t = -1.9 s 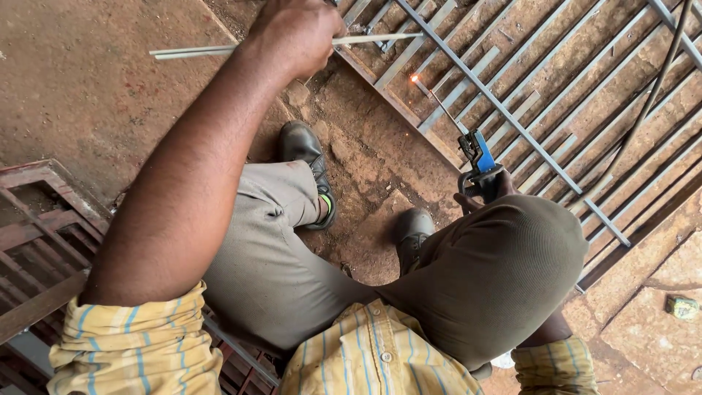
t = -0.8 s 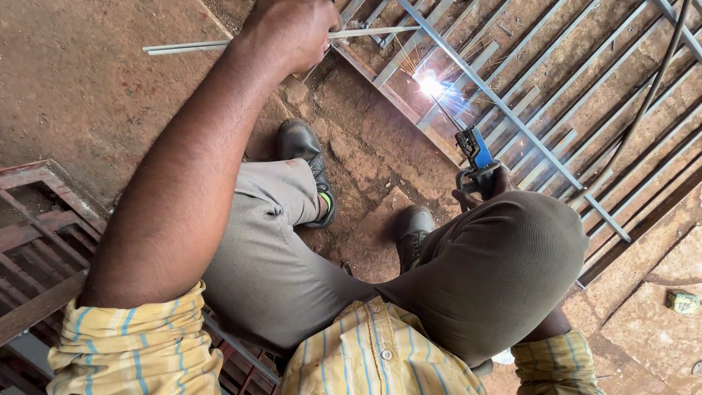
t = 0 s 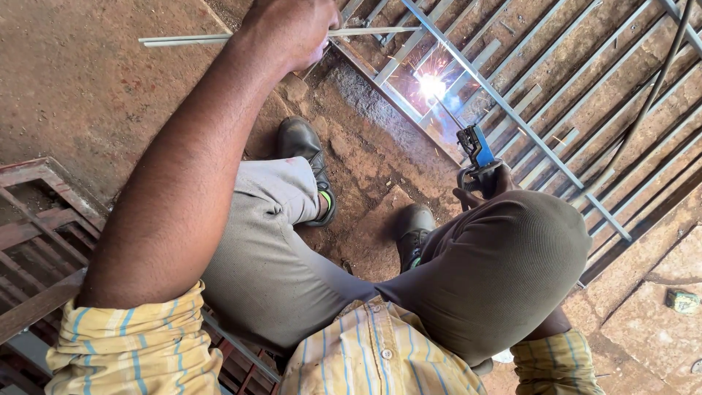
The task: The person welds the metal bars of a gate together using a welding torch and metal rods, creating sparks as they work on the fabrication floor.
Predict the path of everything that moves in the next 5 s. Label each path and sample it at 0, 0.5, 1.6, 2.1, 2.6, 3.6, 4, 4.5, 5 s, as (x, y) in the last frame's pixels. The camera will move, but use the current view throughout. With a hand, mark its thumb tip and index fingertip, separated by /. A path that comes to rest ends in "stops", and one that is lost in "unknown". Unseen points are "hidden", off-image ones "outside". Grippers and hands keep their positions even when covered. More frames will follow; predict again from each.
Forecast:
blue and black welding electrode holder: (479, 159) (484, 159) (567, 133) (541, 155) (533, 177) (496, 203) (493, 202) stops
bunch of grey welding rods: (280, 35) (277, 33) hidden hidden outside (383, 5) (372, 13) (372, 18) (373, 25)
left hand: (327, 23)/(330, 23) (314, 35)/(333, 23) unknown
right hand: (456, 191)/(482, 167) (463, 186)/(488, 166) (548, 154)/(552, 149) (529, 175)/(539, 168) (521, 196)/(537, 186) (486, 220)/(500, 208) (483, 222)/(502, 205) (482, 222)/(500, 206) (480, 221)/(496, 209)

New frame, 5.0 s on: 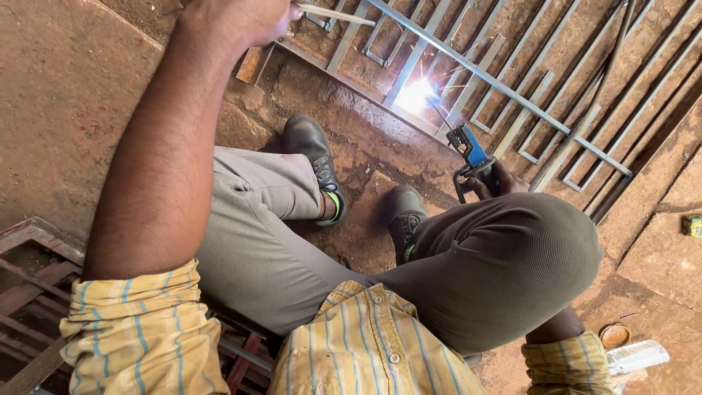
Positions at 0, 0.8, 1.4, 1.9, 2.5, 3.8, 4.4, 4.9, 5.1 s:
blue and black welding electrode holder: (476, 160) (485, 162) (486, 167) (486, 168) (483, 168) (595, 129) (570, 25) (397, 63) (394, 66)
bunch of grey welding rods: (309, 9) (315, 23) (307, 17) (317, 24) (317, 26) outside outside outside outside
left hand: (292, 15)/(279, 5) (294, 4)/(294, 4) (332, 6)/(338, 5) (332, 29)/(344, 21) (334, 25)/(350, 26) outside outside outside outside
right hand: (469, 182)/(484, 166) (480, 182)/(489, 167) (480, 187)/(489, 178) (479, 187)/(488, 179) (478, 188)/(489, 181) (580, 137)/(583, 144) outside/(551, 6) (396, 52)/(391, 60) (388, 55)/(387, 61)

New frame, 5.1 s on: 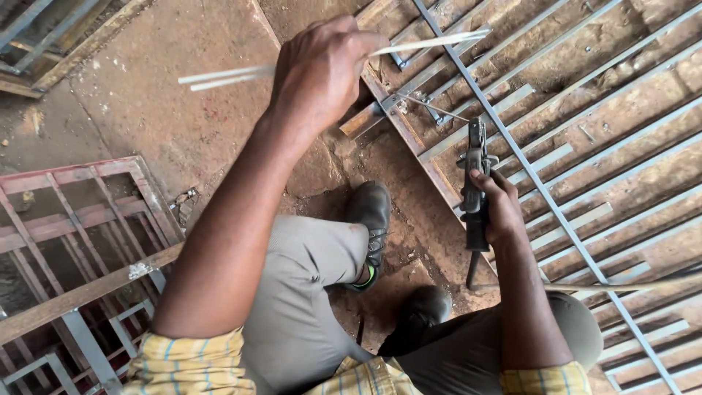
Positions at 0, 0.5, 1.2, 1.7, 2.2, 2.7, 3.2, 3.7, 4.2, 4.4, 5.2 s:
blue and black welding electrode holder: (476, 181) (464, 176) (467, 163) (467, 155) (462, 163) (466, 156) stops
bunch of grey welding rods: (333, 58) (350, 81) (346, 87) (352, 89) (460, 201) (485, 268) (316, 95) (326, 95) (334, 101) (336, 100) (332, 96)
left hand: (354, 51)/(373, 42) (376, 88)/(387, 70) (376, 98)/(387, 75) (388, 97)/(398, 74) (407, 155)/(390, 195) (459, 158)/(456, 167) (365, 91)/(361, 78) (361, 94)/(370, 84) (369, 101)/(378, 84) (368, 100)/(381, 82) (368, 89)/(383, 72)
right hand: (473, 173)/(473, 170) (458, 176)/(460, 164) (454, 179)/(482, 151) (454, 177)/(481, 143) (451, 183)/(477, 150) (455, 185)/(482, 147) (452, 184)/(482, 142) (447, 182)/(480, 141) (446, 180)/(478, 140) (445, 181)/(479, 141) (451, 183)/(481, 142)

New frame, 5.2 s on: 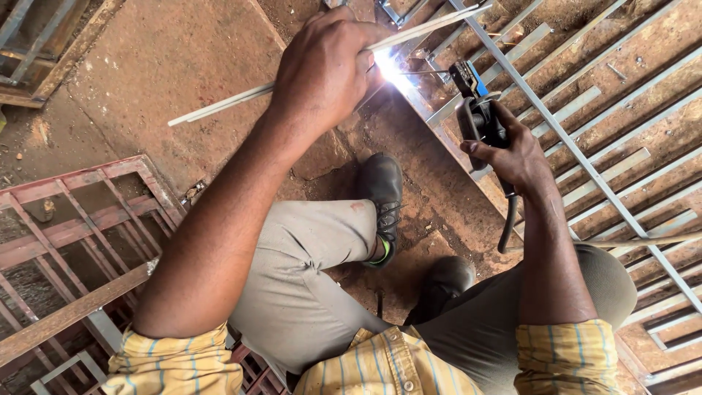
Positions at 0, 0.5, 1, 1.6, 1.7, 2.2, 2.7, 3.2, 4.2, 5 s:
blue and black welding electrode holder: (479, 115) (480, 129) (460, 167) (453, 160) (454, 160) (456, 157) (457, 156) (454, 154) (522, 177) (519, 173)
bunch of grey welding rods: (329, 66) (331, 55) (328, 59) (327, 60) (328, 60) (330, 59) (329, 59) (336, 57) (391, 75) (388, 91)
left hand: (368, 55)/(383, 32) (377, 43)/(384, 31) (371, 38)/(375, 29) (369, 47)/(373, 32) (368, 45)/(374, 30) (380, 44)/(380, 38) (374, 42)/(382, 35) (378, 44)/(394, 31) (435, 67)/(464, 61) (436, 99)/(457, 83)
right hand: (465, 152)/(497, 103) (474, 142)/(496, 111) (449, 176)/(480, 153) (441, 170)/(475, 149) (441, 170)/(475, 149) (444, 167)/(478, 148) (443, 166)/(479, 146) (441, 166)/(479, 145) (510, 205)/(541, 165) (507, 203)/(539, 162)

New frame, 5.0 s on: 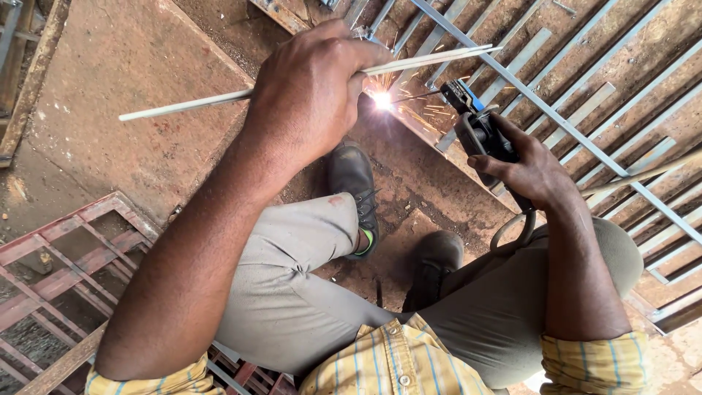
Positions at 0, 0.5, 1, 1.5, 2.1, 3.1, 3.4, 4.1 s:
blue and black welding electrode holder: (480, 132) (481, 133) (480, 135) (481, 133) (483, 133) (467, 183) (470, 186) (462, 185)
bunch of grey welding rods: (311, 82) (308, 86) (308, 87) (314, 88) (313, 85) (295, 52) (300, 42) (291, 41)
left hand: (362, 78)/(378, 56) (360, 79)/(378, 59) (348, 78)/(376, 56) (353, 78)/(384, 56) (356, 73)/(387, 51) (351, 36)/(356, 25) (346, 28)/(344, 23) (346, 29)/(345, 24)
right hand: (475, 165)/(498, 116) (477, 162)/(500, 118) (475, 161)/(498, 119) (477, 161)/(497, 117) (480, 161)/(497, 117) (465, 190)/(486, 164) (462, 196)/(491, 175) (456, 193)/(484, 172)

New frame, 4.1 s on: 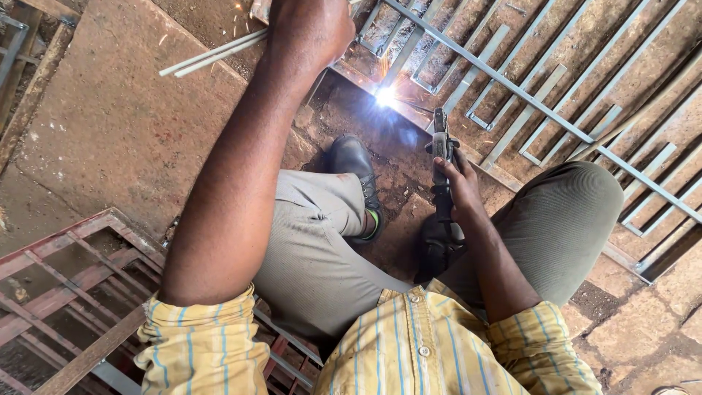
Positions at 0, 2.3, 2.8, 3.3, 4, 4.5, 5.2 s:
blue and black welding electrode holder: (442, 159) (444, 153) (445, 153) (453, 148) (507, 139) (606, 137) (555, 59)
bunch of grey welding rods: (294, 25) hidden (285, 25) (292, 23) outside outside outside
right hand: (438, 163)/(458, 149) (442, 152)/(450, 139) (442, 153)/(457, 138) (451, 151)/(465, 135) (549, 147)/(496, 140) (646, 148)/(598, 116) (541, 76)/(576, 32)

